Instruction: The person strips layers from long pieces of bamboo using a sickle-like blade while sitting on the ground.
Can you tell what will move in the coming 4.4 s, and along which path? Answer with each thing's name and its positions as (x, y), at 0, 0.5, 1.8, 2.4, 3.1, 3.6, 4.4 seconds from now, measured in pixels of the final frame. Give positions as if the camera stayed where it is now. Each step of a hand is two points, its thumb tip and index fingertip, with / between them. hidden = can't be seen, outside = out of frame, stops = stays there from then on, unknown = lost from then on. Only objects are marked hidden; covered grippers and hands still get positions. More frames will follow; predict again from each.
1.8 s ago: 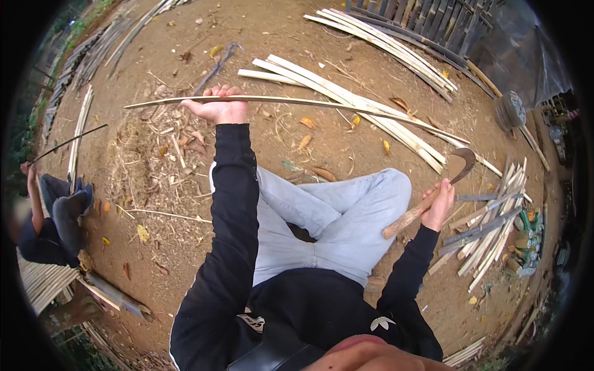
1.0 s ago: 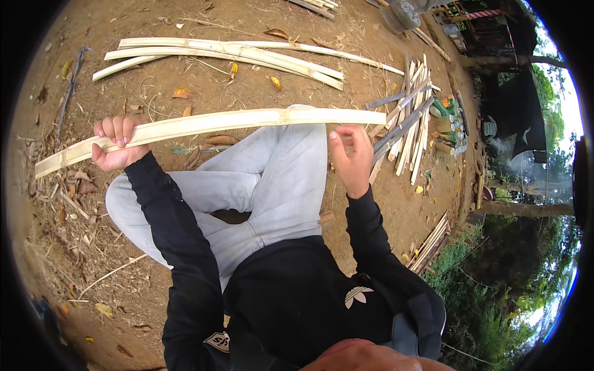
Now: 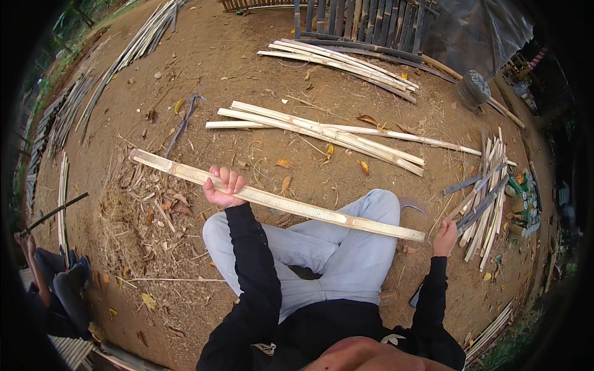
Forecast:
bamboo strip with dark brown skin: (274, 201) (258, 201) (259, 203) (354, 224) (352, 219) (316, 215) (275, 183)
left hand: (207, 180)/(216, 175) (221, 173)/(234, 167) (221, 174)/(236, 167) (200, 175)/(213, 171) (198, 176)/(210, 171) (206, 181)/(219, 170) (208, 171)/(216, 169)
right hand: (445, 224)/(445, 225) (397, 260)/(399, 250) (407, 280)/(411, 281) (464, 247)/(470, 235) (454, 242)/(456, 238) (438, 240)/(431, 237) unknown

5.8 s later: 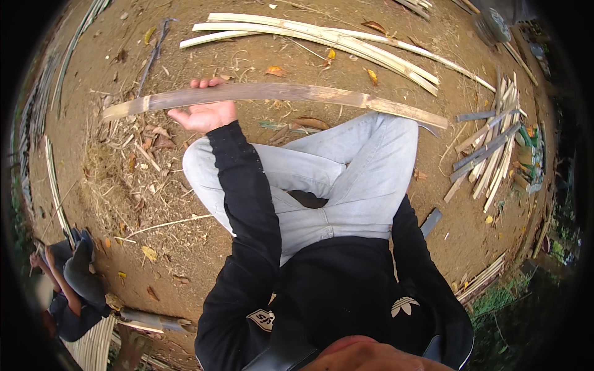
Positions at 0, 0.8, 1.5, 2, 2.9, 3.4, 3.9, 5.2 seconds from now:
bamboo strip with dark brown skin: (278, 91) (230, 89) (128, 70) (68, 60) (207, 32) (102, 40) (40, 233) (182, 116)
sickle with wooden handle: (427, 128) (463, 131) (500, 137) (535, 104) (283, 137) (388, 93) (329, 133) (290, 147)
left hand: (166, 110)/(188, 88) (178, 104)/(190, 80) (92, 109)/(111, 73) (97, 8)/outside outside/(203, 7) (110, 3)/(144, 4) unknown

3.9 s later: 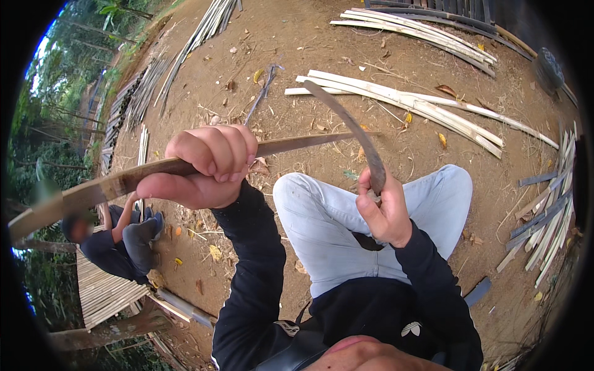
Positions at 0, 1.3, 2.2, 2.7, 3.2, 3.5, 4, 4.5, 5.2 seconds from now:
bamboo strip with dark brown skin: (200, 164) (289, 145) (257, 156) (213, 188) (251, 156) (270, 155) (262, 155) (265, 165) (273, 161)
sickle with wooden handle: (377, 176) (346, 187) (356, 189) (374, 201) (374, 201) (373, 197) (351, 214) (355, 200) (354, 166)
left hand: (134, 200)/(205, 173) (179, 235)/(252, 182) (178, 239)/(240, 190) (150, 245)/(218, 205) (147, 229)/(213, 186) (151, 231)/(209, 197) (143, 220)/(193, 194) (150, 233)/(192, 212) (143, 214)/(182, 204)
right hand: (358, 195)/(363, 186) (367, 187)/(354, 196) (371, 202)/(354, 211) (382, 212)/(364, 220) (384, 214)/(371, 221) (379, 203)/(366, 221) (360, 216)/(357, 216) (364, 194)/(361, 205) (352, 175)/(357, 190)

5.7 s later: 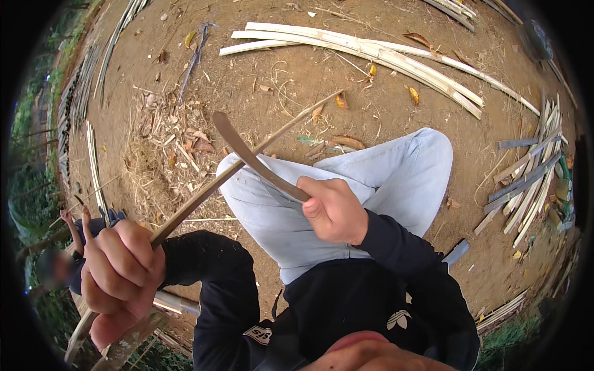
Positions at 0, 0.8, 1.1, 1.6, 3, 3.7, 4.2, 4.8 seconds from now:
bamboo strip with dark brown skin: (195, 202) (194, 228) (190, 212) (109, 248) (217, 37) (197, 77) (202, 99) (203, 100)
sickle with wooden handle: (297, 193) (301, 186) (299, 180) (321, 153) (339, 112) (317, 111) (319, 120) (327, 106)
left hand: (108, 349)/(122, 298) (120, 361)/(136, 314) (103, 331)/(125, 303) (78, 310)/(108, 288) unknown
right hand: (306, 207)/(309, 206) (305, 196)/(311, 200) (308, 188)/(313, 187) (316, 153)/(322, 170) (342, 127)/(329, 139) (320, 116)/(307, 133) (325, 126)/(316, 145) (323, 101)/(325, 124)

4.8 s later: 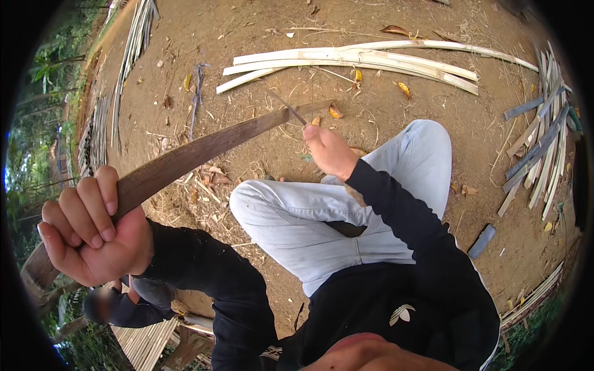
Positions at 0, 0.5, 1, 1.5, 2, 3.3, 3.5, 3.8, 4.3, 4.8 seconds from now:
bamboo strip with dark brown skin: (181, 160) (186, 162) (178, 149) (105, 107) (129, 194) (173, 206) (173, 203) (166, 200) (166, 201) (194, 171)
sickle with wooden handle: (308, 127) (303, 135) (299, 141) (307, 120) (289, 160) (275, 192) (273, 205) (279, 177) (284, 184) (350, 129)
left hand: (41, 226)/(75, 247) (54, 222)/(81, 242) (51, 201)/(73, 221) unknown
right hand: (300, 125)/(313, 143) (300, 137)/(308, 149) (302, 143)/(310, 160) (305, 131)/(308, 152) (280, 185)/(289, 187) (272, 207)/(279, 205) (274, 224)/(280, 215) (275, 193)/(286, 191) (284, 184)/(292, 190) (339, 132)/(350, 132)

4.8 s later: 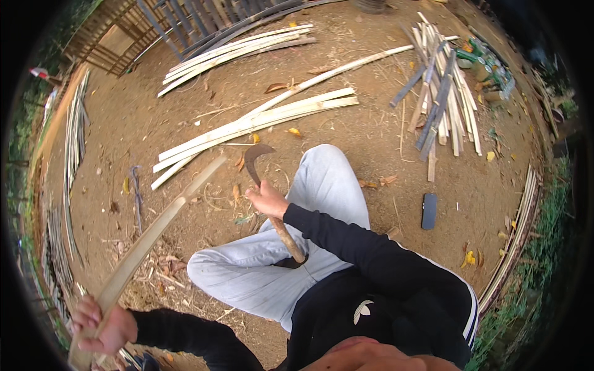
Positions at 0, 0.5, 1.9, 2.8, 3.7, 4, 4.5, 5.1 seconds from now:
bamboo strip with dark brown skin: (147, 241) (191, 221) (426, 91) stops
sickle with wooden handle: (260, 185) (243, 195) (243, 195) (243, 195) (243, 195) (243, 195) (243, 195) (238, 191)
pale bamboo strip: hidden hidden (420, 96) (234, 116) (174, 230) (178, 225) (177, 234) (95, 222)
left hand: (79, 342)/(83, 327) (120, 329)/(123, 322) (180, 219)/(192, 213) (195, 206)/(203, 204) (194, 225)/(191, 213) (199, 222)/(193, 207) (149, 241)/(156, 229) (90, 240)/(106, 199)
right hand: (248, 190)/(258, 186) (274, 170)/(271, 137) (393, 120)/(398, 116) (285, 108)/(283, 103) (232, 210)/(215, 190) (232, 220)/(220, 201) (232, 207)/(222, 190) (249, 205)/(254, 208)

